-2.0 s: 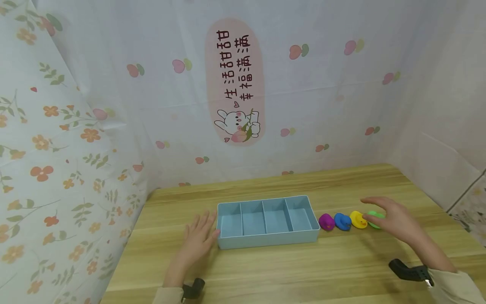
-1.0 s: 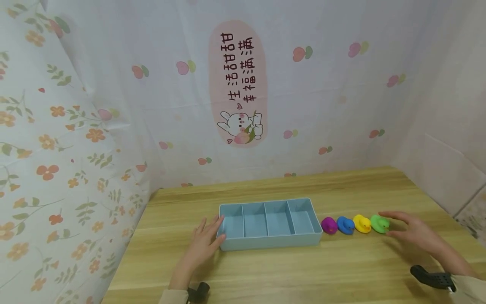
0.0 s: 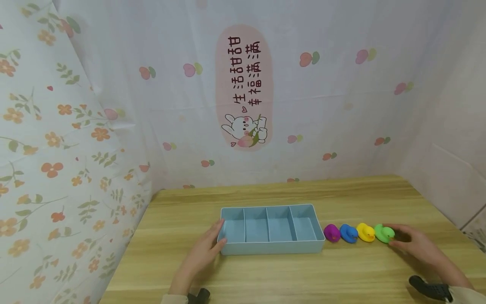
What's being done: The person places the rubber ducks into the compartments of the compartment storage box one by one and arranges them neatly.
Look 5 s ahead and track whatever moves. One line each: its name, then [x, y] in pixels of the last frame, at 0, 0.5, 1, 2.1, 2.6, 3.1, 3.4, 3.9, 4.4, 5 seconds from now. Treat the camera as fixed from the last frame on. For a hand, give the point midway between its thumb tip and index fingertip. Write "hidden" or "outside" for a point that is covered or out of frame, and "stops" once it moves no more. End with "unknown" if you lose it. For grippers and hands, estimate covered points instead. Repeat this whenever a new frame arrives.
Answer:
green rubber duck: [384, 234] [385, 233] [388, 229] [377, 221] [365, 219] [355, 219] [350, 218] [337, 215] [329, 214] [321, 216]
right hand: [390, 233] [390, 233] [394, 230] [383, 222] [370, 220] [359, 220] [354, 218] [342, 215] [334, 214] [326, 216]

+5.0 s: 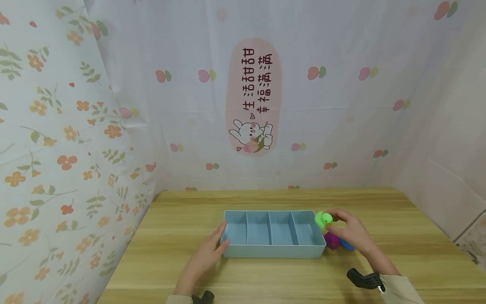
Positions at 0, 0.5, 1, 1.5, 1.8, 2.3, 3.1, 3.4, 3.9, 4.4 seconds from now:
green rubber duck: [323, 220] [316, 221] [308, 220] [300, 218] [294, 218] [287, 219] [276, 218] [271, 219] [259, 220] [248, 220]
right hand: [328, 221] [321, 221] [313, 220] [305, 219] [299, 219] [292, 220] [280, 220] [274, 220] [262, 221] [251, 221]

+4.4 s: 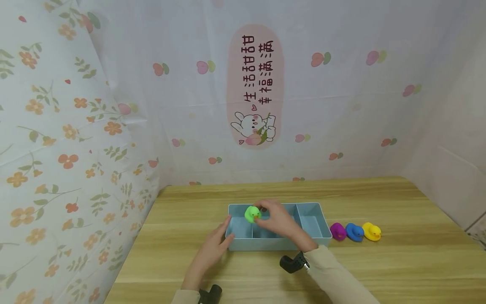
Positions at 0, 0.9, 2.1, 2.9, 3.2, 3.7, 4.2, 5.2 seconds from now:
green rubber duck: [252, 215] [240, 222] [239, 228] stops
right hand: [255, 215] [243, 223] [243, 229] [244, 227] [242, 226] [243, 223] [249, 218] [259, 217]

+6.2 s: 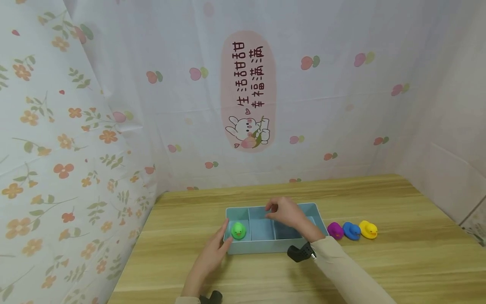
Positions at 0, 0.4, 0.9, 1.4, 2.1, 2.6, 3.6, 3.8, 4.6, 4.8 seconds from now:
right hand: [269, 215] [274, 216] [277, 215] [282, 214] [295, 213] [304, 215] [331, 215] [335, 216] [363, 221] [365, 225]

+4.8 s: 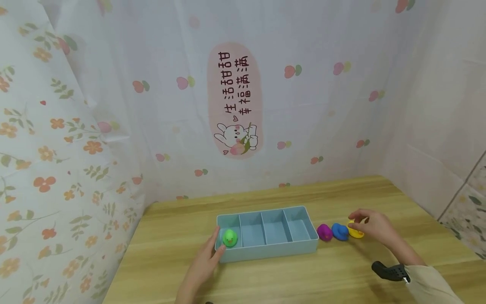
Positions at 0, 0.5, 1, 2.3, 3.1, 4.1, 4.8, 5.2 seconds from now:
yellow rubber duck: [356, 231] [356, 231] [356, 230] [356, 224] [352, 221] [336, 216] [320, 212] [312, 213]
right hand: [353, 224] [358, 229] [359, 233] [359, 225] [354, 223] [338, 216] [323, 213] [315, 213]

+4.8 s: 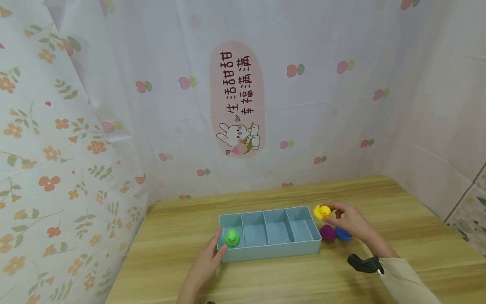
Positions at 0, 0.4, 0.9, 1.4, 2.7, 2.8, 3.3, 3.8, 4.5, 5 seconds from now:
yellow rubber duck: [322, 213] [313, 214] [305, 214] [298, 216] [272, 217] [270, 218] [258, 222] [253, 225] [252, 230] [252, 233]
right hand: [325, 214] [317, 214] [309, 215] [300, 217] [274, 220] [272, 220] [261, 224] [256, 228] [256, 234] [257, 236]

